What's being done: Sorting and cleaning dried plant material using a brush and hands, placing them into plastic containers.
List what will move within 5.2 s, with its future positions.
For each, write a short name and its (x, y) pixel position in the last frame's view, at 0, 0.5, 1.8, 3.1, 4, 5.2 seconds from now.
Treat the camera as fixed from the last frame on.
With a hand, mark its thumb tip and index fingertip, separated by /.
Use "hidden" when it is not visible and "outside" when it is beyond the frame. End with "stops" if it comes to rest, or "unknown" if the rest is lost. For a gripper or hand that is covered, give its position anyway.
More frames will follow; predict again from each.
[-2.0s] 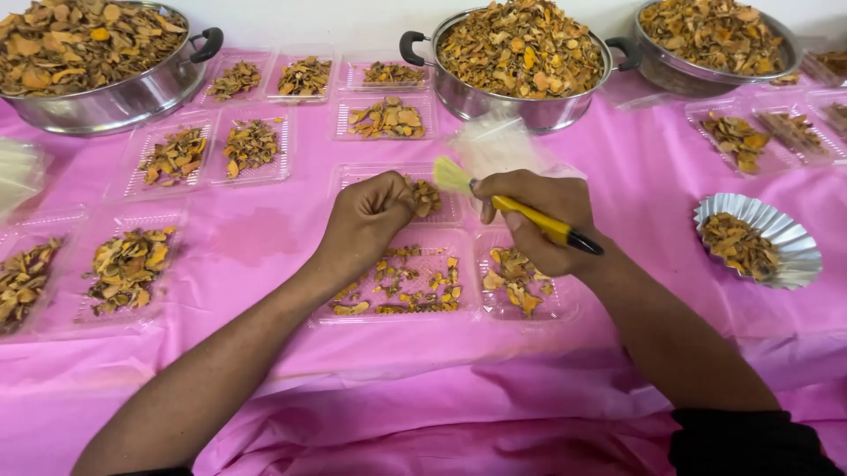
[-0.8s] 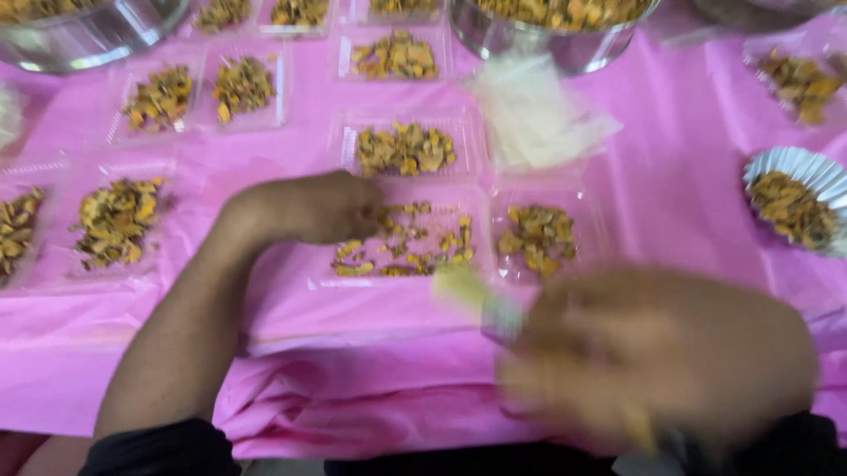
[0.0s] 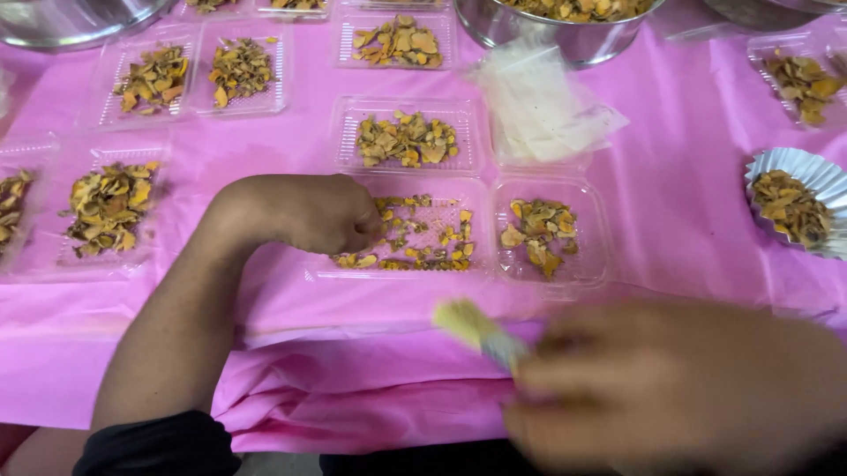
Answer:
yellow-handled paintbrush: (529, 364) (472, 158) (495, 138) (493, 180) (487, 148) (487, 144)
left hand: (362, 240)/(350, 250) (435, 175)/(429, 190) (428, 170)/(430, 180) (399, 140)/(402, 148) (432, 174)/(437, 177) (440, 179)/(441, 178)
right hand: (585, 362)/(528, 362) (441, 190)/(444, 178) (468, 151)/(461, 157) (497, 183)/(473, 189) (453, 166)/(453, 162) (453, 167)/(451, 156)

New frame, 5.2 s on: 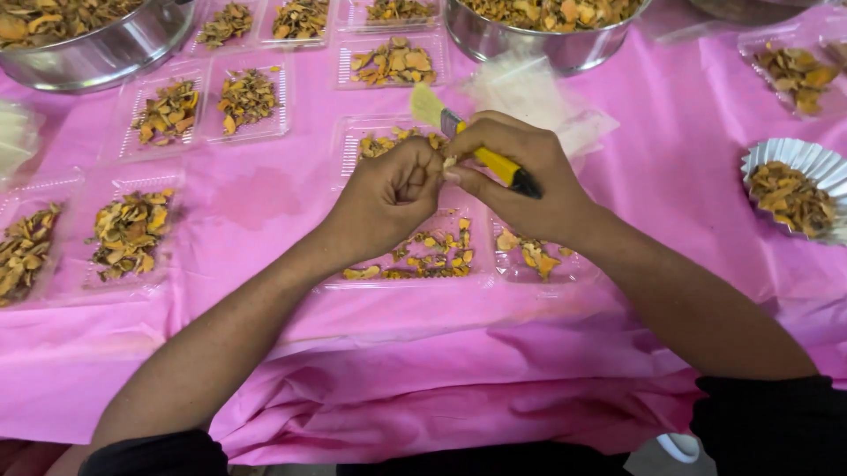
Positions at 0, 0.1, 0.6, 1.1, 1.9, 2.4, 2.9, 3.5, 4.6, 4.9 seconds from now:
yellow-handled paintbrush: (478, 147) (483, 143) (543, 113) (476, 171) (482, 155) (507, 189) (514, 173) (531, 127) (470, 156) (471, 169)
left hand: (437, 183)/(438, 183) (434, 187)/(434, 185) (374, 223)/(353, 235) (412, 237)/(412, 229) (435, 187)/(439, 191) (408, 166)/(408, 171) (409, 169)/(408, 179) (410, 174)/(409, 181) (422, 184)/(423, 194) (433, 186)/(433, 197)
right hand: (447, 170)/(445, 160) (456, 166)/(460, 164) (519, 129)/(518, 139) (459, 186)/(456, 194) (447, 173)/(444, 169) (502, 188)/(478, 180) (507, 175)/(479, 162) (517, 116)/(496, 118) (461, 173)/(441, 167) (451, 183)/(440, 182)

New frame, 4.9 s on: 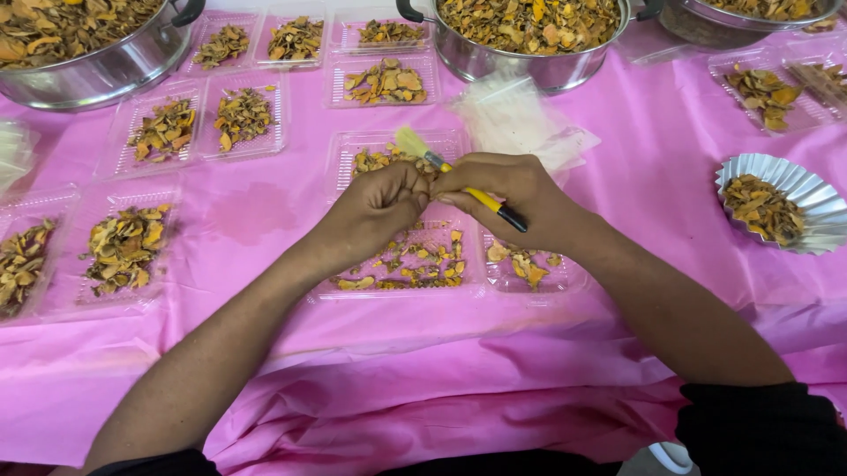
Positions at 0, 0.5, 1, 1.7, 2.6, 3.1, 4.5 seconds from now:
yellow-handled paintbrush: (462, 182) (493, 179) (482, 189) (569, 105) (474, 184) (465, 193) (508, 203)
left hand: (425, 198)/(426, 209) (397, 177)/(393, 186) (392, 176)/(393, 183) (429, 251)/(413, 252) (438, 218)/(429, 232) (432, 217)/(426, 224) (400, 189)/(392, 190)
right hand: (443, 195)/(432, 195) (478, 174)/(462, 160) (462, 188)/(447, 183) (551, 126)/(540, 138) (450, 210)/(447, 208) (443, 211)/(444, 211) (485, 197)/(467, 203)

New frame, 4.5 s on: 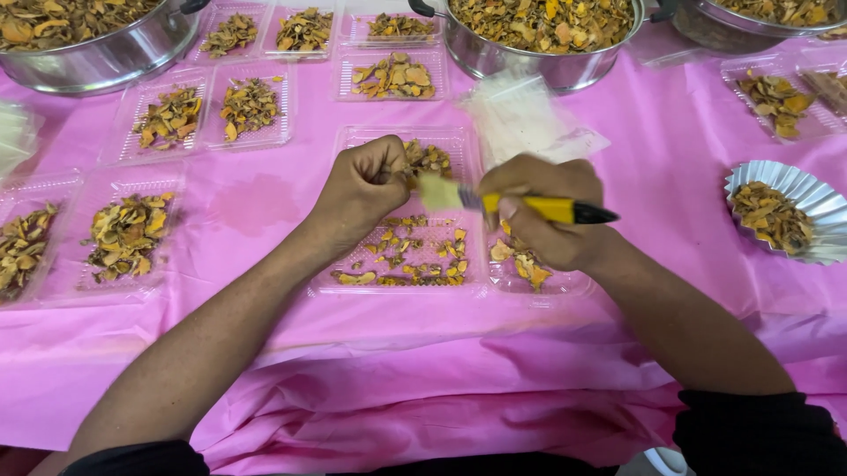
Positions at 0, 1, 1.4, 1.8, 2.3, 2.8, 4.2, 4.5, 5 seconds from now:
yellow-handled paintbrush: (516, 205) (483, 168) (477, 177) (501, 199) (508, 194) (507, 212) (472, 173) (481, 175) (529, 152)
left hand: (406, 186)/(399, 187) (431, 189)/(438, 194) (437, 193)/(430, 197) (423, 181)/(417, 181) (419, 173)/(411, 180) (415, 177)/(412, 179) (425, 232)/(421, 232) (428, 230)/(423, 231) (426, 225)/(422, 223)
right hand: (494, 198)/(475, 203) (455, 186)/(447, 180) (451, 183)/(440, 179) (495, 195)/(469, 186) (495, 194)/(469, 184) (482, 201)/(466, 214) (474, 224)/(468, 225) (486, 212)/(476, 217) (498, 189)/(511, 192)

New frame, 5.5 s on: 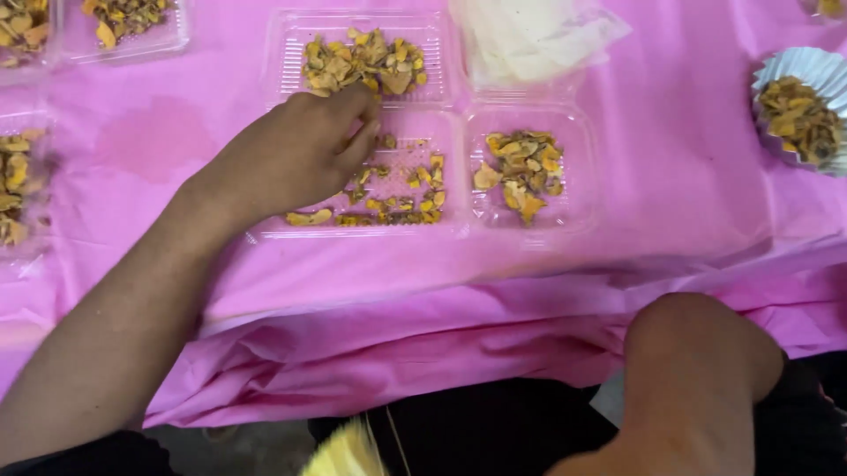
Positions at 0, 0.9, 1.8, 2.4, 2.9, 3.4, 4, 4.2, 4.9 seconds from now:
yellow-handled paintbrush: (344, 454) (463, 430) (500, 8) (439, 91) (447, 67) (466, 52) (506, 71) (536, 74) (508, 54)
left hand: (371, 123)/(365, 131) (376, 161)/(342, 166) (373, 151)/(365, 165) (335, 162)/(364, 154) (404, 131)/(409, 125) (391, 101)/(405, 87) (373, 65)/(358, 89) (369, 69)/(371, 82) (369, 84)/(372, 93)
right hand: outside/(508, 468) (480, 228)/(454, 239) (466, 10)/(472, 32) (420, 116)/(415, 116) (423, 99)/(410, 108) (423, 97)/(424, 95) (486, 68)/(462, 51) (502, 65)/(473, 63) (485, 58)/(451, 67)

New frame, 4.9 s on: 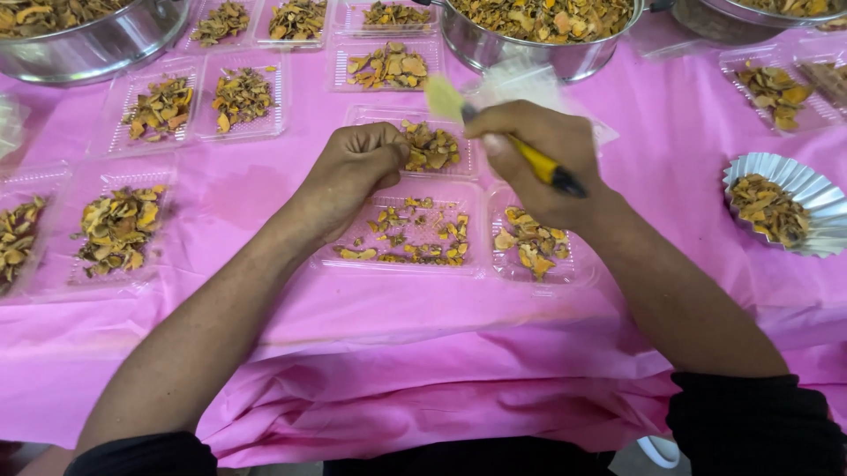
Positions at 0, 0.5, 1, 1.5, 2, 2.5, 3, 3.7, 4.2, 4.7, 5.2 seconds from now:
yellow-handled paintbrush: (506, 139) (467, 162) (495, 168) (493, 123) (555, 104) (478, 150) (464, 178) (458, 180) (457, 179) (464, 172) (498, 166)
left hand: (406, 157)/(408, 163) (432, 177)/(432, 187) (407, 153)/(407, 162) (422, 160)/(419, 173) (435, 190)/(422, 196) (417, 251)/(425, 242) (416, 231)/(419, 229) (428, 220)/(428, 215) (436, 229)/(450, 227) (442, 219)/(449, 221) (415, 158)/(418, 166)
right hand: (489, 142)/(466, 147) (445, 174)/(448, 178) (479, 162)/(461, 159) (477, 140)/(454, 147) (522, 160)/(528, 149) (464, 178)/(464, 186) (460, 216)/(456, 208) (465, 211)/(442, 204) (474, 213)/(444, 205) (464, 201)/(445, 191) (502, 152)/(481, 154)

